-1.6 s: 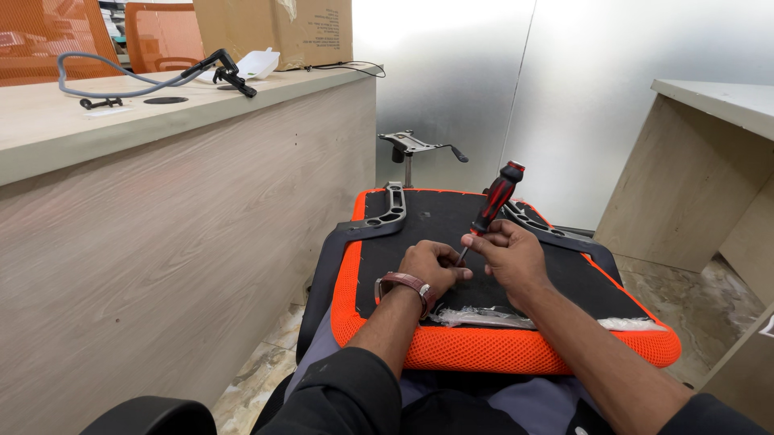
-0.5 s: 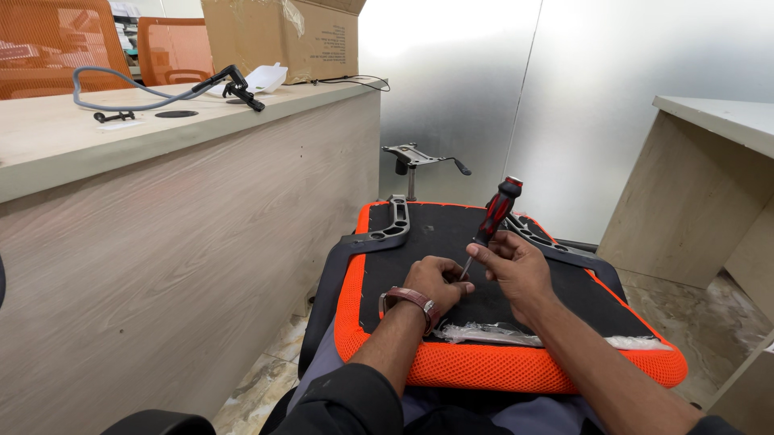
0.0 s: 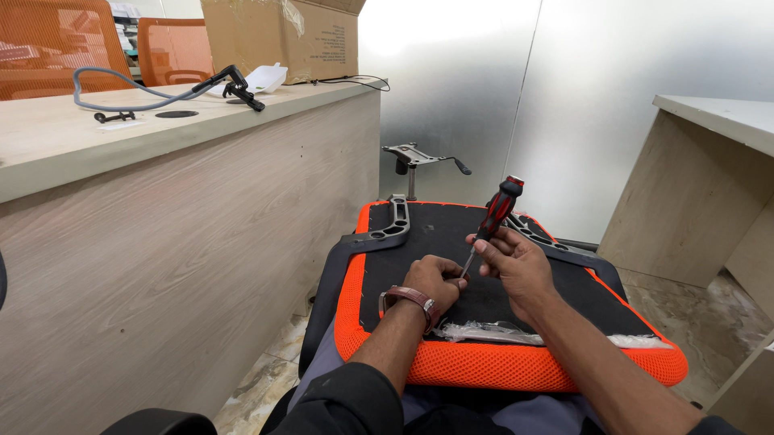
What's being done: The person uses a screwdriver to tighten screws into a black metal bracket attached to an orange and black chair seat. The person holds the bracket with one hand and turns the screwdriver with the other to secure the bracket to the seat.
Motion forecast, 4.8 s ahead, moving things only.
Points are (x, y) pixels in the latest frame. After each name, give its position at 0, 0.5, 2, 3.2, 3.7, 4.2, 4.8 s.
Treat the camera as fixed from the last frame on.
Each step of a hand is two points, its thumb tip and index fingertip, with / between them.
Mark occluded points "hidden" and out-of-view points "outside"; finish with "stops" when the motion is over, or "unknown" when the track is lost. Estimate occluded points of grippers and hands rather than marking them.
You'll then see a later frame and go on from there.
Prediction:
red and black screwdriver: (492, 221) (493, 221) (491, 224) (486, 223) (484, 213) (476, 208) (529, 216)
orange and black chair seat with armrest brackets: (487, 295) (487, 295) (487, 295) (487, 295) (487, 295) (504, 292) (446, 274)
left hand: (466, 284)/(466, 278) (468, 287)/(465, 282) (467, 292)/(468, 286) (468, 296)/(461, 289) (435, 284)/(442, 277) (415, 270)/(412, 249) (427, 257)/(409, 248)
right hand: (478, 244)/(478, 231) (474, 244)/(477, 233) (471, 234)/(471, 220) (472, 234)/(473, 222) (469, 216)/(472, 212) (459, 213)/(466, 208) (519, 212)/(521, 215)

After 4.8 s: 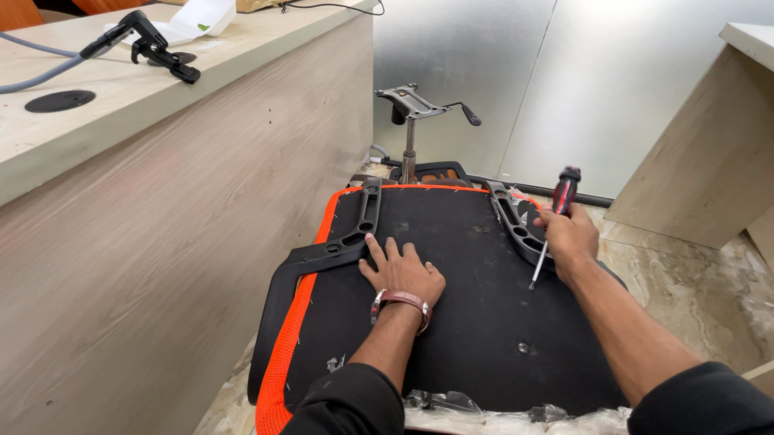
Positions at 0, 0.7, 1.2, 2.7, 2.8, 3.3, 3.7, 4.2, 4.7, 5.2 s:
red and black screwdriver: (558, 215) (568, 266) (590, 295) (415, 195) (413, 194) (407, 193) (408, 190) (414, 195) (437, 212) (436, 203)
orange and black chair seat with armrest brackets: (450, 302) (445, 324) (454, 348) (441, 326) (441, 325) (439, 324) (440, 323) (440, 325) (441, 338) (442, 336)
left hand: (428, 269)/(407, 252) (387, 267)/(377, 262) (385, 283)/(374, 285) (381, 269)/(361, 254) (382, 264)/(360, 252) (385, 252)/(374, 243) (385, 251)/(375, 243) (385, 253)/(371, 245) (380, 276)/(369, 248) (383, 274)/(372, 240)
right hand: (546, 211)/(547, 211) (561, 252)/(559, 265) (574, 265)/(571, 283) (405, 203)/(412, 193) (403, 202)/(410, 191) (397, 196)/(408, 186) (398, 195)/(409, 187) (407, 196)/(419, 189) (429, 213)/(437, 205) (428, 204)/(436, 199)

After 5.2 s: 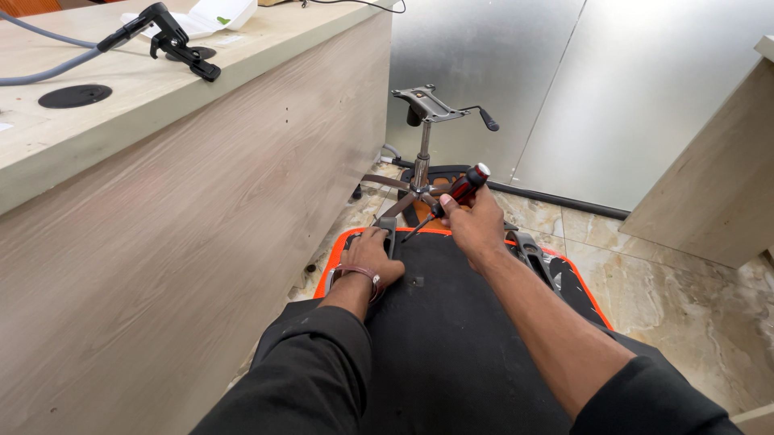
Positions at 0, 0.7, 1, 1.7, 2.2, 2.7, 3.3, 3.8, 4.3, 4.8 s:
red and black screwdriver: (453, 197) (429, 185) (424, 176) (410, 172) (416, 174) (407, 169) (417, 172) (412, 169) (410, 169) (405, 167)
left hand: (393, 267)/(382, 231) (398, 257)/(385, 234) (399, 253)/(384, 231) (400, 247)/(388, 221) (397, 219)/(401, 212) (396, 225)/(394, 216) (387, 236)/(390, 227) stops
right hand: (445, 199)/(453, 193) (419, 188)/(432, 182) (412, 182)/(425, 174) (394, 169)/(404, 163) (399, 168)/(412, 165) (382, 163)/(397, 163) (399, 184)/(415, 174) (390, 178)/(401, 168) (389, 150)/(404, 167) (379, 164)/(398, 161)

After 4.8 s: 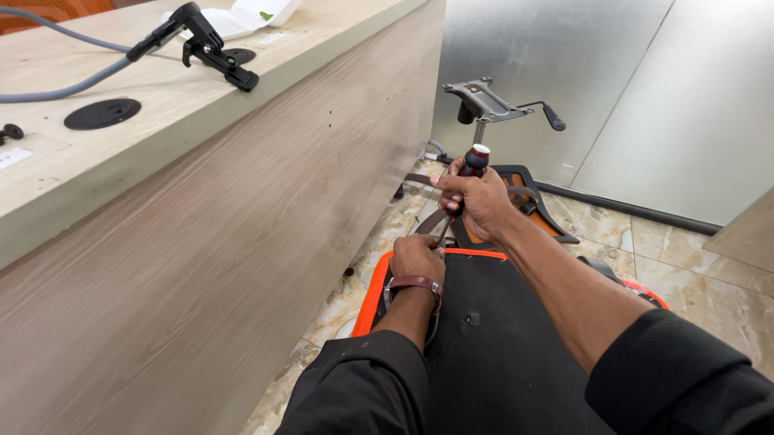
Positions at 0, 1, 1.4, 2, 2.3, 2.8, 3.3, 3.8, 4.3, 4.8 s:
left hand: (441, 252)/(437, 244) (439, 237)/(437, 228) (438, 246)/(438, 238) (443, 248)/(440, 243) (439, 245)/(434, 240) (441, 250)/(437, 248) (445, 244)/(442, 241) (440, 241)/(438, 239) stops
right hand: (433, 177)/(455, 174) (433, 151)/(450, 165) (438, 163)/(455, 168) (435, 167)/(456, 172) (429, 187)/(448, 180) (452, 195)/(456, 173) (453, 196)/(463, 173) (440, 197)/(452, 180) (440, 199)/(448, 185) (441, 199)/(447, 190)

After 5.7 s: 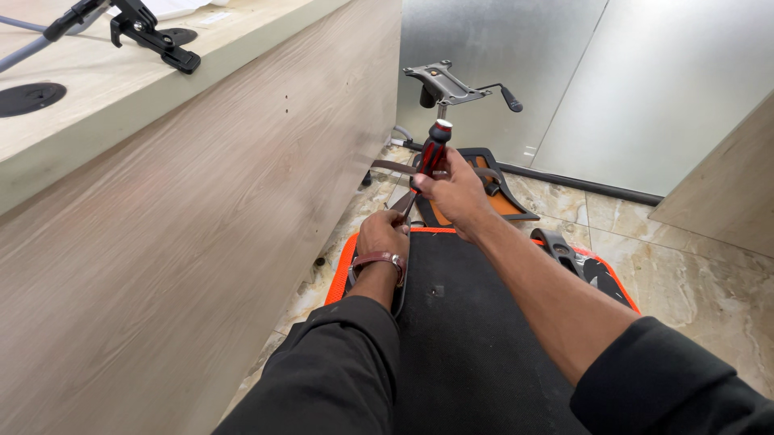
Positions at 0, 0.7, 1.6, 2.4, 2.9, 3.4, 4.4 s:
right hand: (417, 178)/(424, 158) (419, 184)/(426, 171) (416, 183)/(424, 170) (408, 187)/(423, 170) (415, 185)/(428, 175) (413, 182)/(422, 176) (413, 184)/(421, 173)

